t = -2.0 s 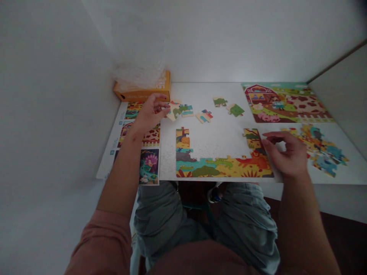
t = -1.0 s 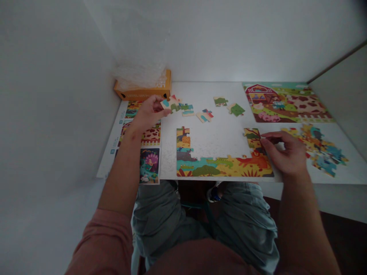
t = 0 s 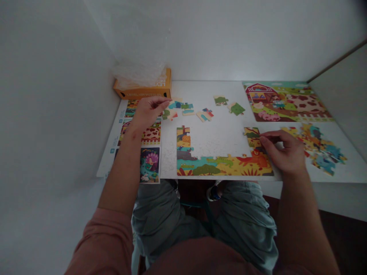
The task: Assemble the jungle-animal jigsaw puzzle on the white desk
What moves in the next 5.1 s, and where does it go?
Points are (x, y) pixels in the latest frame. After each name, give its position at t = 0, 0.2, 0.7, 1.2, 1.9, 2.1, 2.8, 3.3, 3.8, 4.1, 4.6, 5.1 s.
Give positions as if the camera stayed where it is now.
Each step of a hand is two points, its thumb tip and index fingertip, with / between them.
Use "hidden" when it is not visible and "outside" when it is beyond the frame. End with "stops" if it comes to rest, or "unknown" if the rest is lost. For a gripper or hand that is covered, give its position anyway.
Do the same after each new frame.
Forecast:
green treetop puzzle piece: (237, 109) (237, 109) (237, 109) (237, 109) (237, 109) (237, 106) (243, 108) (248, 103) (250, 101) (245, 104) (243, 106) (243, 106)
left hand: (169, 104)/(172, 102) (169, 106)/(171, 103) (169, 108)/(168, 102) (176, 118)/(173, 106) (174, 112)/(173, 105) (175, 111)/(174, 106) (184, 115)/(180, 116) (217, 117)/(209, 119) (212, 120)/(206, 123) (217, 126)/(213, 127) (208, 120)/(206, 122) (219, 125)/(214, 125)
right hand: (264, 141)/(264, 136) (264, 142)/(264, 137) (266, 141)/(265, 136) (271, 139)/(268, 134) (252, 113)/(250, 104) (243, 112)/(244, 102) (255, 102)/(259, 96) (264, 98)/(271, 95) (258, 97)/(267, 92) (253, 100)/(261, 94) (255, 102)/(258, 96) (258, 101)/(261, 95)

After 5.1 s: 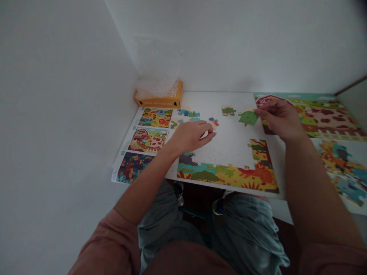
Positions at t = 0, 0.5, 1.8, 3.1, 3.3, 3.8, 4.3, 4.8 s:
green treetop puzzle piece: (248, 118) (250, 113) hidden (257, 131) (256, 131) (256, 134) stops
left hand: (214, 134)/(212, 134) (199, 123)/(197, 125) (200, 129)/(201, 129) (203, 128)/(203, 125) (203, 128)/(203, 126) (199, 125)/(200, 125) (187, 116)/(184, 110) (192, 121)/(189, 110)
right hand: (262, 114)/(264, 109) (268, 107)/(266, 105) unknown

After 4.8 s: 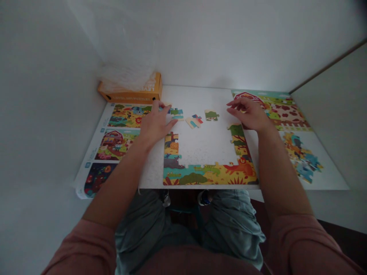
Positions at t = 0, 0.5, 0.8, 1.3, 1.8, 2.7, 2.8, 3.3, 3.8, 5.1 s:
puzzle piece with green foliage and teal stripes: (177, 114) (177, 115) (180, 117) (188, 118) (232, 85) (226, 126) (226, 126) (227, 127) stops
left hand: (177, 121)/(171, 108) (181, 123)/(174, 111) (180, 124)/(176, 114) (186, 112)/(189, 108) (185, 114)/(184, 112) (185, 122)/(184, 118) stops
right hand: (234, 110)/(231, 106) (232, 111)/(229, 106) (230, 112)/(228, 107) (216, 120)/(212, 115) (250, 90)/(238, 96) (239, 123)/(235, 120) (239, 123)/(235, 120) (242, 127)/(238, 122) (244, 133)/(237, 121) (242, 133)/(237, 123)

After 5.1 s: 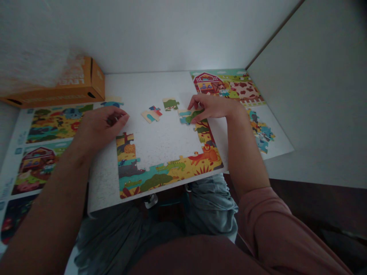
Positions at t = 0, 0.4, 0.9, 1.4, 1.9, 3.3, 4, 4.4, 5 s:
puzzle piece with small tree and branches: (170, 104) (170, 104) (170, 104) (167, 106) (166, 110) (154, 109) (151, 106) (113, 114) (118, 128)
striped puzzle piece with pink and dark blue: (151, 115) (151, 115) (151, 115) (150, 112) (137, 105) hidden (139, 107) stops
left hand: (125, 120)/(127, 117) (126, 120)/(127, 117) (126, 120)/(129, 117) (145, 135)/(149, 117) (141, 129)/(142, 111) (153, 120)/(152, 105) (146, 117)/(142, 100) (107, 127)/(104, 108) (102, 133)/(105, 120)
right hand: (198, 121)/(193, 111) (197, 118)/(193, 109) (184, 108)/(181, 97) (174, 112)/(173, 100) (175, 105)/(173, 99) (185, 108)/(183, 105) (183, 111)/(181, 108) (182, 111)/(180, 109) (178, 113)/(177, 109)

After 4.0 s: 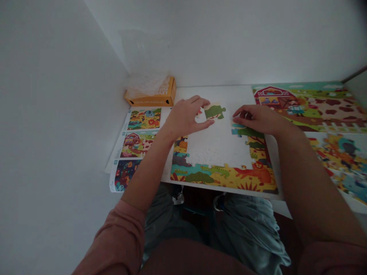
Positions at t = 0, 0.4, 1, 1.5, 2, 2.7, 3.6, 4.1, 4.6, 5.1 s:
puzzle piece with small tree and branches: (214, 112) (184, 115) (182, 125) (181, 126) (181, 123) (183, 128) stops
cream puzzle piece with bush and pink tab: hidden hidden hidden hidden hidden hidden (168, 119) (198, 128) (226, 115) (228, 118)
left hand: (212, 121)/(211, 108) (181, 123)/(182, 110) (173, 127)/(176, 118) (174, 132)/(176, 121) (175, 121)/(177, 117) (178, 128)/(179, 121) (166, 123)/(164, 113) (193, 129)/(191, 119) (194, 132)/(197, 126) (191, 121)/(192, 116)
right hand: (241, 120)/(238, 118) (239, 121)/(237, 118) (235, 122)/(234, 118) (234, 122)/(233, 117) (235, 122)/(233, 117) (233, 123)/(233, 117) (234, 122)/(233, 117) (215, 126)/(212, 123) (240, 109)/(236, 111) (245, 110)/(240, 113)

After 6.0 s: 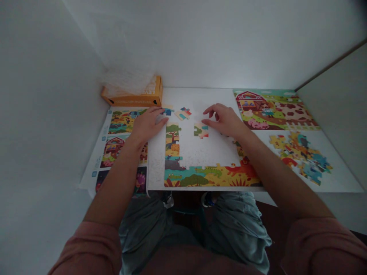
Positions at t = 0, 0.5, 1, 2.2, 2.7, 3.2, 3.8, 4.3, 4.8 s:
striped puzzle piece with pink and dark blue: (183, 114) (187, 115) (229, 115) (227, 117) (226, 126) (227, 132) (226, 126) (217, 129) (204, 131)
left hand: (167, 120)/(169, 110) (162, 121)/(163, 111) (165, 118)/(165, 109) (168, 116)/(166, 109) (170, 117)/(168, 109) (169, 117)/(168, 110) (169, 117)/(167, 111) (169, 117)/(167, 111) (186, 132)/(185, 120)
right hand: (208, 121)/(206, 113) (191, 121)/(188, 111) (236, 111)/(232, 106) (243, 114)/(238, 105) (240, 121)/(234, 115) (240, 128)/(236, 121) (235, 121)/(234, 116) (230, 124)/(227, 119) (218, 125)/(219, 123)

